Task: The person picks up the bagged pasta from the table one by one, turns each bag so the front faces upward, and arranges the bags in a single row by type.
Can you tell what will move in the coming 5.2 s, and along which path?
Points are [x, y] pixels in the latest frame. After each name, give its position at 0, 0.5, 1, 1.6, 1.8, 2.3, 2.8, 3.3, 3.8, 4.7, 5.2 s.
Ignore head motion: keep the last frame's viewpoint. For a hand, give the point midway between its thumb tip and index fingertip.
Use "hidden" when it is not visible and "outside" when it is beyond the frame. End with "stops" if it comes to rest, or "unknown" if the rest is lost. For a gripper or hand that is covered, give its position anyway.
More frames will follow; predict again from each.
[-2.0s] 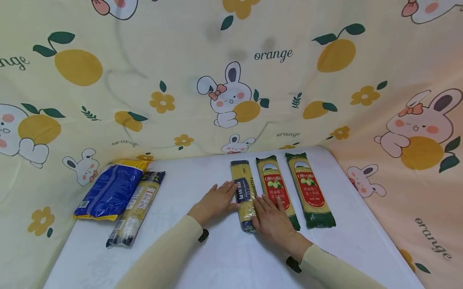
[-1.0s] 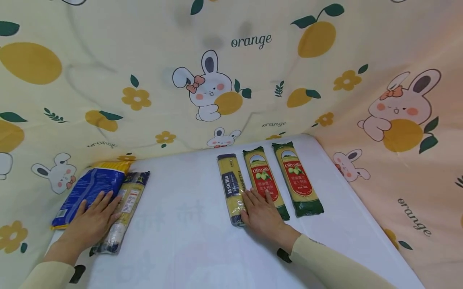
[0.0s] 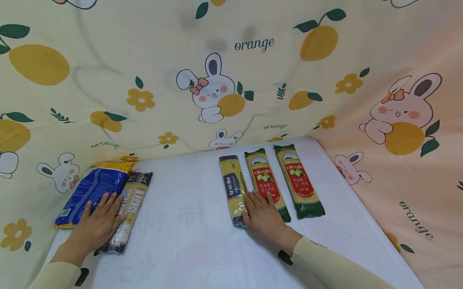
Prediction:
clear spaghetti bag with dark ends: [128, 211] [131, 211] [154, 207] [202, 215] [202, 215] [202, 216] [203, 215] [202, 211] [201, 202] [196, 199] [200, 205]
left hand: [129, 205] [134, 205] [163, 199] [209, 207] [208, 208] [203, 195] [207, 177] [204, 168] [203, 160] [187, 159] [193, 168]

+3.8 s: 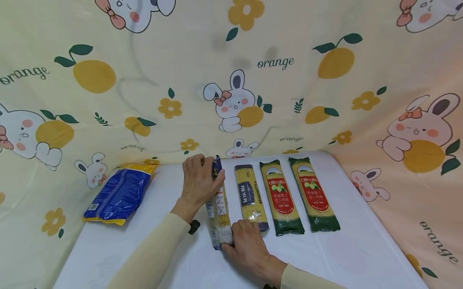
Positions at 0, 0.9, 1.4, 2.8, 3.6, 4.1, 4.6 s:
left hand: [222, 165] [207, 164] [211, 172] [216, 172] [223, 218] [228, 207] [166, 181]
right hand: [232, 240] [230, 232] [229, 238] [229, 236] [226, 226] [230, 214] [230, 214]

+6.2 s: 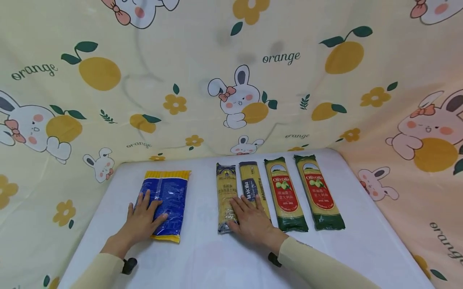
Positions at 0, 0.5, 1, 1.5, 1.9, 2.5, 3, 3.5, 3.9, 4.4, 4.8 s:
blue and yellow orecchiette bag: [163, 205] [175, 213] [177, 220] [177, 221] [177, 222] [180, 213] [194, 194] [194, 200] [193, 203] [187, 212] [185, 214]
left hand: [168, 208] [186, 224] [179, 217] [195, 182] [198, 183] [189, 167] [183, 156] [181, 162] [185, 166] [175, 172] [172, 175]

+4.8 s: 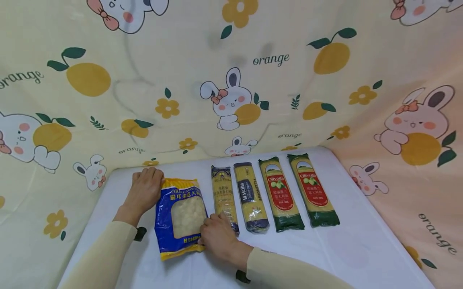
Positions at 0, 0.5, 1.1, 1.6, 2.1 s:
left hand: [167, 179] [169, 175] [169, 174] [184, 200] [194, 213]
right hand: [206, 237] [209, 235] [206, 236] [204, 237] [230, 216]

